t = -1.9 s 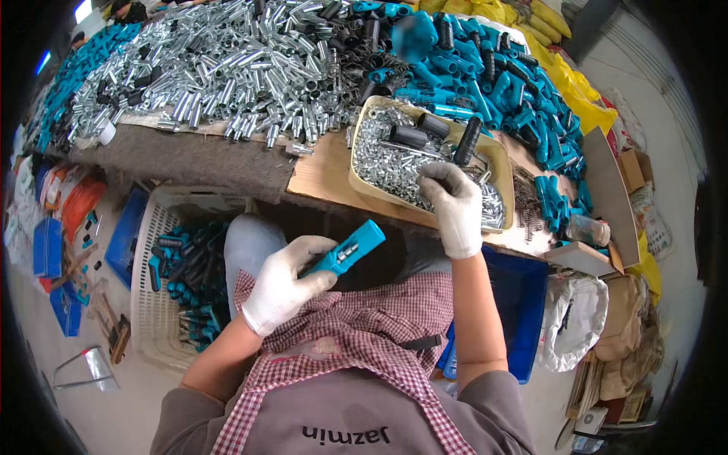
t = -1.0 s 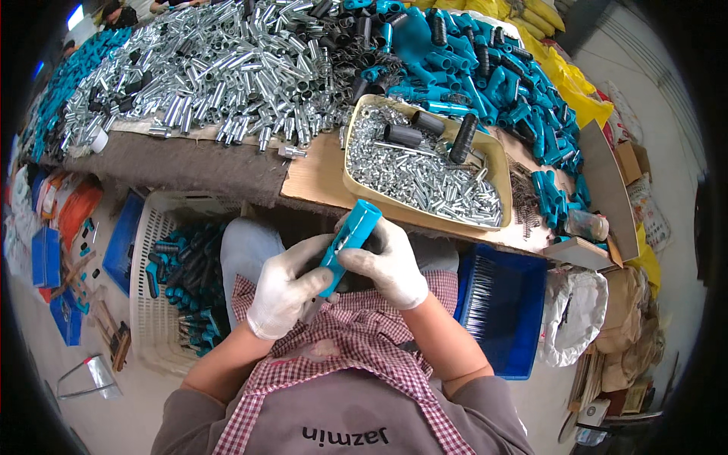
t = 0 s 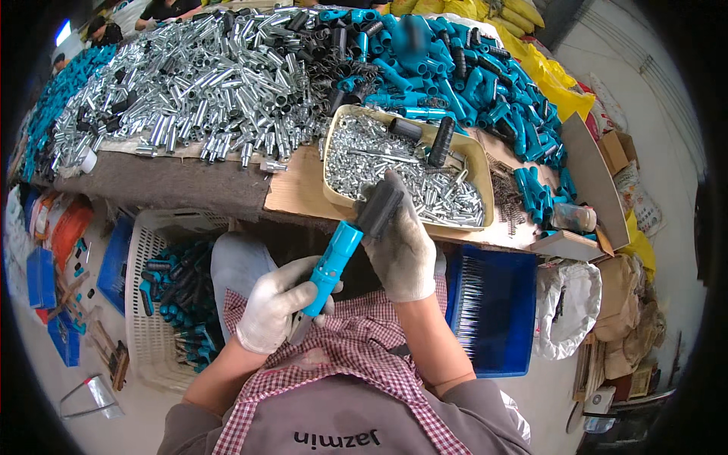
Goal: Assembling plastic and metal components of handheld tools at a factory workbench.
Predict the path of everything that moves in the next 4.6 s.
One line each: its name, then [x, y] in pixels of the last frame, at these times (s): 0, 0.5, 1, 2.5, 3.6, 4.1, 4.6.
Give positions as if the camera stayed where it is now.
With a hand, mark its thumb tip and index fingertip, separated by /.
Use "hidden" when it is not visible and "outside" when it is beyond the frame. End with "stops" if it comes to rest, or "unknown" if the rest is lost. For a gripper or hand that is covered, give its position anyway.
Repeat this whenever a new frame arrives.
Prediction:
teal tool barrel with metal tip: [329, 271] [326, 276] [332, 284] [308, 293] [300, 291] [282, 290] [277, 309]
black plastic sleeve: [380, 207] [384, 217] [384, 234] [335, 277] [327, 273] [306, 270] [311, 299]
teal angled handle with black grip: [441, 123] [441, 123] [441, 123] [441, 123] [444, 127] [425, 213] [393, 276]
metal coil spring: hidden hidden hidden hidden [360, 243] [341, 238] hidden
left hand: [316, 280]/[325, 261] [314, 289]/[324, 267] [323, 299]/[331, 279] [343, 304]/[323, 262] [335, 306]/[317, 254] [319, 304]/[297, 251] [305, 321]/[301, 270]
right hand: [414, 211]/[388, 176] [387, 223]/[395, 184] [377, 230]/[378, 200] [430, 191]/[428, 178] [441, 121]/[467, 109] [442, 194]/[419, 185] [389, 305]/[376, 265]

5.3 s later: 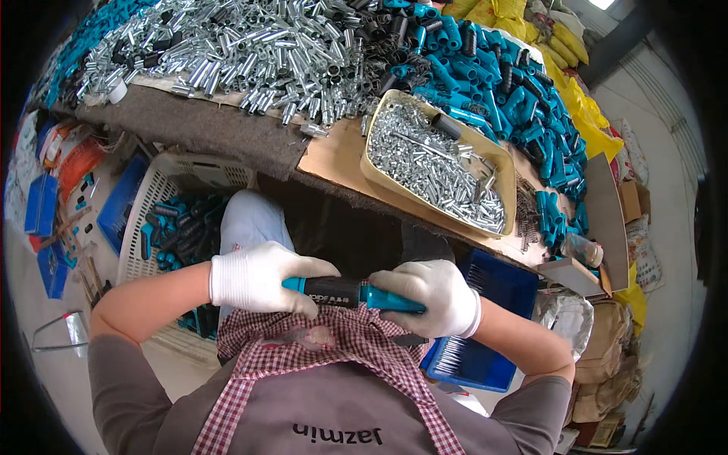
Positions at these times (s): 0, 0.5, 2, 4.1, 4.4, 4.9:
teal tool barrel with metal tip: [295, 286] [282, 288] [291, 288] [354, 155] [339, 157] [335, 159]
black plastic sleeve: [332, 292] [317, 294] [319, 288] [331, 189] [315, 195] [306, 195]
teal angled handle with black grip: [398, 300] [407, 296] [383, 288] [299, 227] [290, 229] [278, 223]
left hand: [311, 318]/[333, 277] [283, 311]/[296, 272] [285, 288]/[292, 274] [351, 93]/[345, 77] [224, 80]/[222, 75] [252, 112]/[256, 104]
right hand: [392, 315]/[373, 280] [471, 239]/[435, 204] [386, 231]/[380, 227] [345, 163]/[327, 159] [329, 167]/[316, 162] [314, 171]/[314, 155]

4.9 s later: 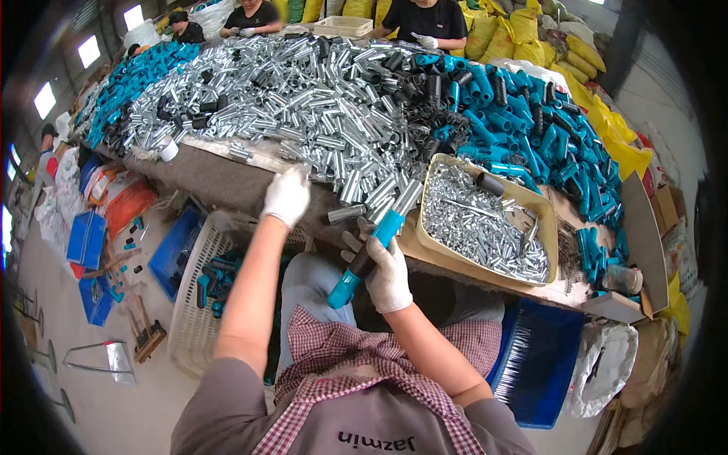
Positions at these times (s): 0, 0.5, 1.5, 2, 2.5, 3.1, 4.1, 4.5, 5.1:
teal tool barrel with metal tip: [389, 226] [384, 256] [412, 339] [429, 330] [416, 330] [426, 339] [413, 334] [414, 329] [427, 339]
black plastic sleeve: [365, 260] [370, 294] hidden hidden hidden hidden hidden hidden hidden
teal angled handle with black grip: [342, 290] [360, 318] [455, 375] [493, 339] [502, 337] [486, 337] [500, 340] [495, 337] [493, 338]
silver metal nozzle: [305, 174] [296, 192] [385, 306] [390, 312] [369, 315] [386, 331] [370, 323] [367, 313] [383, 326]
left hand: [305, 180]/[307, 170] [295, 203]/[294, 188] [387, 335]/[399, 285] [383, 334]/[388, 314] [374, 306]/[370, 316] [387, 341]/[388, 327] [376, 317]/[374, 319] [383, 320]/[376, 311] [379, 347]/[393, 322]
right hand: [371, 239]/[369, 222] [368, 271]/[365, 250] [413, 346]/[393, 334] [415, 341]/[413, 321] [403, 336]/[411, 310] [413, 351]/[405, 331] [399, 346]/[407, 325] [401, 340]/[407, 318] [410, 350]/[409, 329]

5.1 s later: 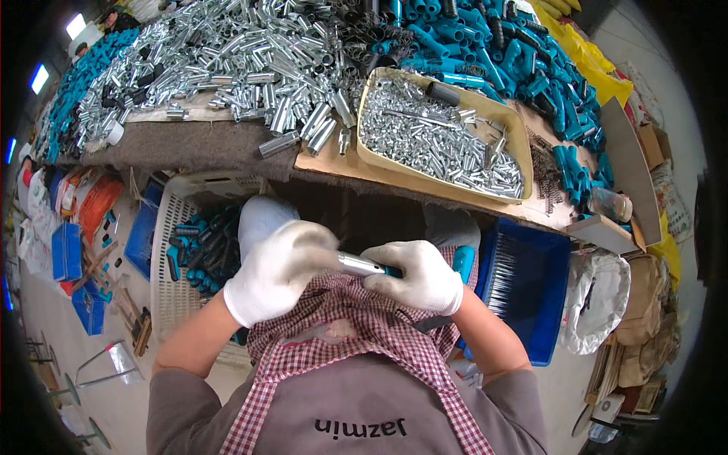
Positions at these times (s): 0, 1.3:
teal angled handle with black grip: [463, 266] [445, 252]
left hand: [327, 285]/[336, 253] [332, 275]/[347, 268]

